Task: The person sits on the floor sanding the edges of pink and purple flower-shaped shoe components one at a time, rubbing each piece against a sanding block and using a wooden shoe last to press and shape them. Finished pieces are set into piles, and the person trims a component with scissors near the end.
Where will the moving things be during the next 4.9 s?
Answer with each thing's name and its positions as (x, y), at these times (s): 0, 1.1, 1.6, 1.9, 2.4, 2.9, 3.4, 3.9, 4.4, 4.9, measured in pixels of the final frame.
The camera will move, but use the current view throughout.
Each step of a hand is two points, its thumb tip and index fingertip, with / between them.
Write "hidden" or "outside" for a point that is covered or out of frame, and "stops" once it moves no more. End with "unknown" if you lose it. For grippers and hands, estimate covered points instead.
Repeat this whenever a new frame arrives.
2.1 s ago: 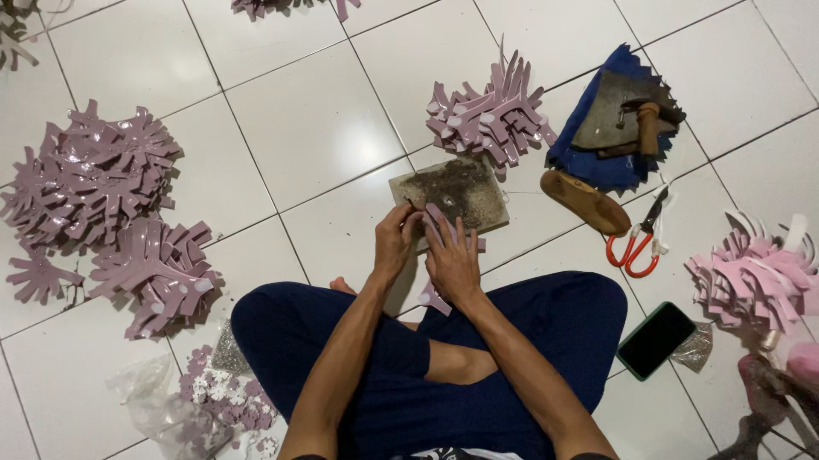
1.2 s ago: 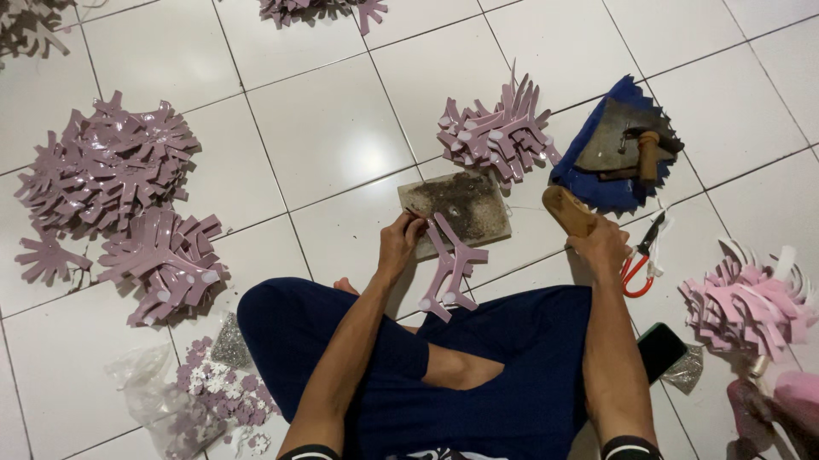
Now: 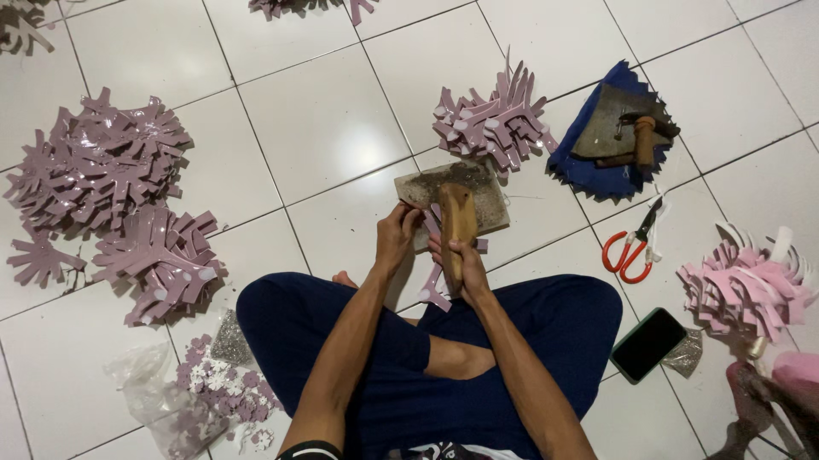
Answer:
wooden shoe last: (458, 225) (495, 220) (477, 205) (475, 209) (473, 213) (477, 213) (483, 215) (506, 237) (511, 216) (517, 217)
thin metal punch: (407, 204) (426, 211) (416, 195) (428, 198) (431, 199) (424, 200) (430, 202) (438, 210) hidden hidden
mauve branched sandal strap: (435, 262) (446, 258) (443, 259) (443, 259) (441, 259) (442, 260) (442, 259) (448, 258) (456, 251) (380, 207)
left hand: (414, 210)/(419, 208) (430, 222)/(427, 215) (420, 203)/(420, 201) (428, 206)/(433, 200) (437, 204)/(442, 203) (431, 207)/(434, 206) (433, 210)/(435, 206) (439, 218)/(438, 204) (452, 250)/(432, 245) (386, 222)/(378, 221)
right hand: (453, 242)/(439, 234) (460, 253)/(509, 213) (457, 224)/(451, 212) (453, 231)/(447, 215) (451, 235)/(446, 219) (455, 233)/(449, 218) (461, 229)/(455, 219) (459, 246)/(485, 213) (488, 237)/(520, 228) (495, 227)/(529, 219)

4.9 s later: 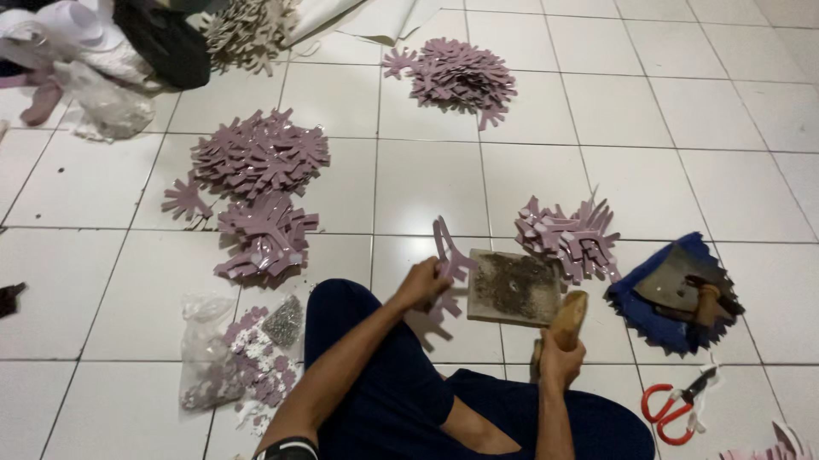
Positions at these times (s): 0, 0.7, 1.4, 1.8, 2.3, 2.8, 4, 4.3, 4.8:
wooden shoe last: (567, 325) (580, 334) (605, 344) (594, 321) (576, 315) (605, 266) (594, 248) (604, 250) (575, 320)
mauve branched sandal strap: (449, 266) (380, 231) stops
mauve branched sandal strap: hidden hidden hidden (594, 234) (572, 255) (591, 234) (578, 223) (589, 221) (557, 273)
left hand: (450, 280)/(442, 277) (378, 221)/(365, 214) (591, 233)/(580, 221) (595, 241)/(587, 222) (554, 283)/(534, 270) (577, 235)/(570, 234) (584, 241)/(576, 244) (585, 216)/(574, 214) (540, 269)/(537, 279)
right hand: (542, 327)/(575, 335) (558, 328)/(580, 339) (588, 340)/(578, 343) (578, 328)/(564, 323) (554, 318)/(553, 306) (580, 269)/(581, 266) (570, 252)/(570, 250) (580, 252)/(580, 251) (547, 326)/(559, 318)

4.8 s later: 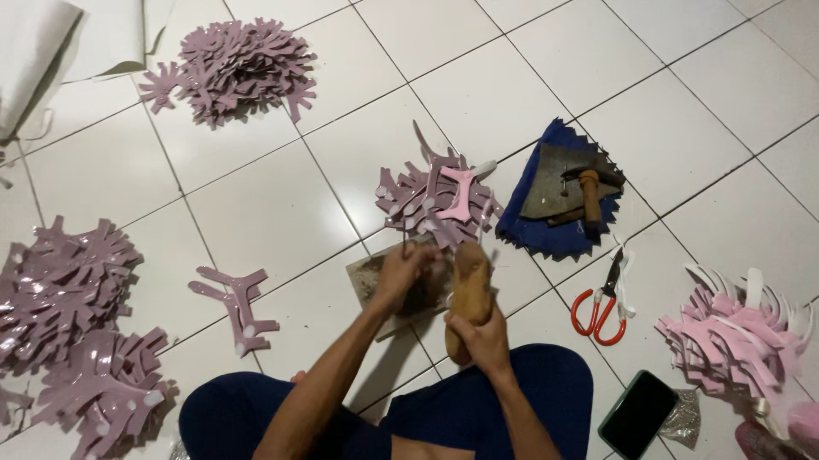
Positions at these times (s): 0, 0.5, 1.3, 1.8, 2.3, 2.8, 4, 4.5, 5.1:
wooden shoe last: (470, 296) (472, 307) (479, 302) (479, 302) (479, 302) (479, 302) (481, 291) (440, 346) (426, 293)
thin metal punch: hidden hidden (384, 330) (374, 294) (332, 288) (362, 289) (369, 293) (382, 299) (371, 283)
mauve branched sandal strap: (442, 243) (411, 323) (404, 331) (391, 344) stops
left hand: (424, 248)/(427, 258) (403, 330)/(391, 337) (396, 339)/(382, 346) (377, 309)/(373, 295) (346, 301)/(351, 299) (370, 299)/(373, 293) (376, 300)/(379, 298) (386, 311)/(384, 300) (372, 286)/(374, 283)
right hand: (449, 316)/(460, 294) (461, 316)/(483, 300) (411, 323)/(413, 293) (392, 325)/(395, 306) (395, 331)/(387, 308) (393, 329)/(385, 309) (483, 312)/(466, 305) (402, 358)/(418, 360) (412, 320)/(404, 308)

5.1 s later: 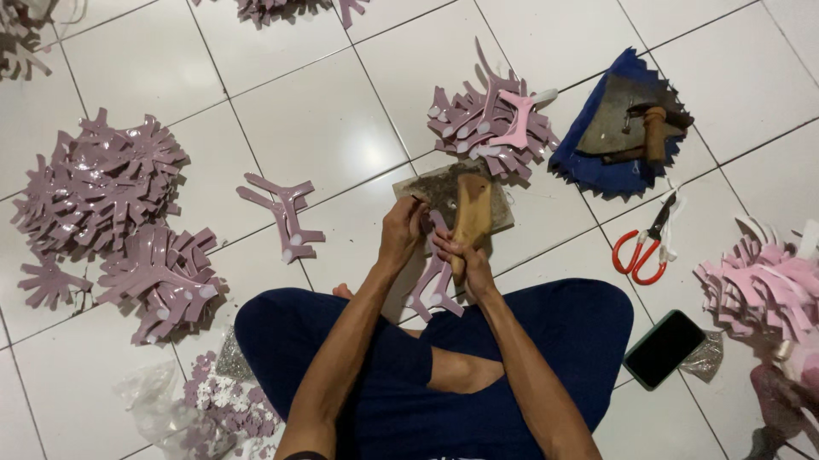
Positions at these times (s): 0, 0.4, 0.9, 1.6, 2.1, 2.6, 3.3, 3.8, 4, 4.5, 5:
wooden shoe last: (471, 220) (480, 225) (482, 223) (535, 244) (532, 219) (532, 223) (561, 218) (562, 234) stops
thin metal punch: (421, 202) (417, 206) (421, 209) (436, 212) (407, 215) hidden hidden (429, 154) hidden hidden hidden
mauve branched sandal strap: (438, 266) (436, 269) (437, 267) (444, 265) (444, 260) (383, 218) (282, 223) (274, 225) stops
light pink sandal strap: (518, 118) (518, 118) (518, 118) (518, 118) (518, 118) (518, 118) (518, 118) (518, 118) (517, 122) (572, 158) hidden
mauve branched sandal strap: hidden hidden hidden hidden hidden hidden hidden hidden (484, 107) (496, 88) (445, 218)
left hand: (422, 205)/(424, 203) (424, 213)/(428, 214) (428, 214)/(432, 212) (436, 228)/(437, 214) (419, 236)/(406, 237) (391, 237)/(374, 240) (263, 224)/(257, 220) (427, 174)/(421, 166) (477, 144)/(470, 138) (498, 89)/(485, 101) (432, 242)/(419, 244)
right hand: (455, 245)/(444, 234) (463, 244)/(455, 236) (465, 243)/(455, 234) (478, 263)/(500, 243) (505, 238)/(540, 236) (511, 228)/(560, 221) (517, 228)/(551, 208) (514, 141)/(536, 141) (522, 124)/(528, 133) (567, 177)/(565, 184) (482, 224)/(479, 217)

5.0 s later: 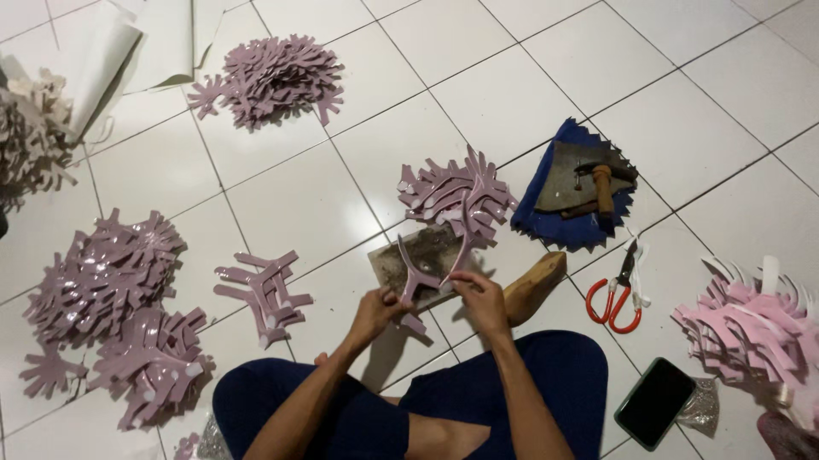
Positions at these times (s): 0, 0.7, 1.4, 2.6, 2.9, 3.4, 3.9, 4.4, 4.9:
wooden shoe last: (532, 287) (532, 287) (532, 287) (532, 287) (532, 287) (538, 282) (459, 285) (443, 284) (443, 282)
mauve branched sandal strap: (420, 281) (419, 313) (421, 326) (416, 329) (418, 329) (426, 327) (426, 327) (422, 328) (421, 335)
left hand: (410, 304)/(398, 307) (406, 277)/(393, 274) (407, 284)/(395, 283) (392, 284)/(395, 281) (394, 286)/(397, 283) (396, 285)/(399, 282) (402, 293)/(401, 287) (396, 285)/(395, 283) (404, 276)/(407, 275)
right hand: (454, 284)/(451, 277) (424, 298)/(426, 279) (420, 310)/(411, 286) (411, 319)/(411, 297) (417, 311)/(423, 294) (509, 283)/(563, 277) (449, 333)/(480, 291) (431, 314)/(440, 310) (432, 307)/(424, 291)

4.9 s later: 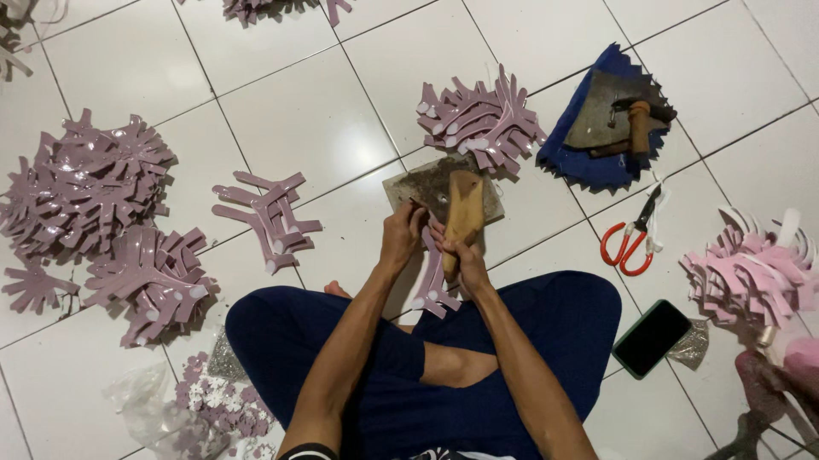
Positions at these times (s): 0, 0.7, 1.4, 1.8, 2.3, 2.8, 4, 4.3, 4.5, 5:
wooden shoe last: (463, 216) (466, 217) (460, 224) (541, 209) (536, 210) (535, 209) (549, 203) (550, 201) (560, 198) (560, 220)
mauve branched sandal strap: (434, 268) (434, 267) (437, 267) (442, 254) (334, 200) (272, 216) (262, 223) stops
mauve branched sandal strap: hidden hidden hidden hidden hidden hidden (505, 115) (500, 110) (486, 111) (447, 221)
left hand: (421, 208)/(423, 207) (421, 214)/(423, 211) (429, 219)/(430, 200) (441, 262)/(422, 254) (344, 222)/(328, 221) (253, 229)/(238, 230) (503, 125)/(497, 113) (494, 121)/(473, 116) (468, 131)/(447, 132) (446, 249)/(426, 249)
right hand: (448, 242)/(437, 225) (453, 242)/(440, 228) (453, 260)/(477, 223) (514, 227)/(551, 224) (513, 223)/(556, 213) (509, 226)/(555, 205) (529, 221)/(567, 213) (529, 215)/(569, 208) (549, 191)/(587, 182) (445, 240)/(443, 234)

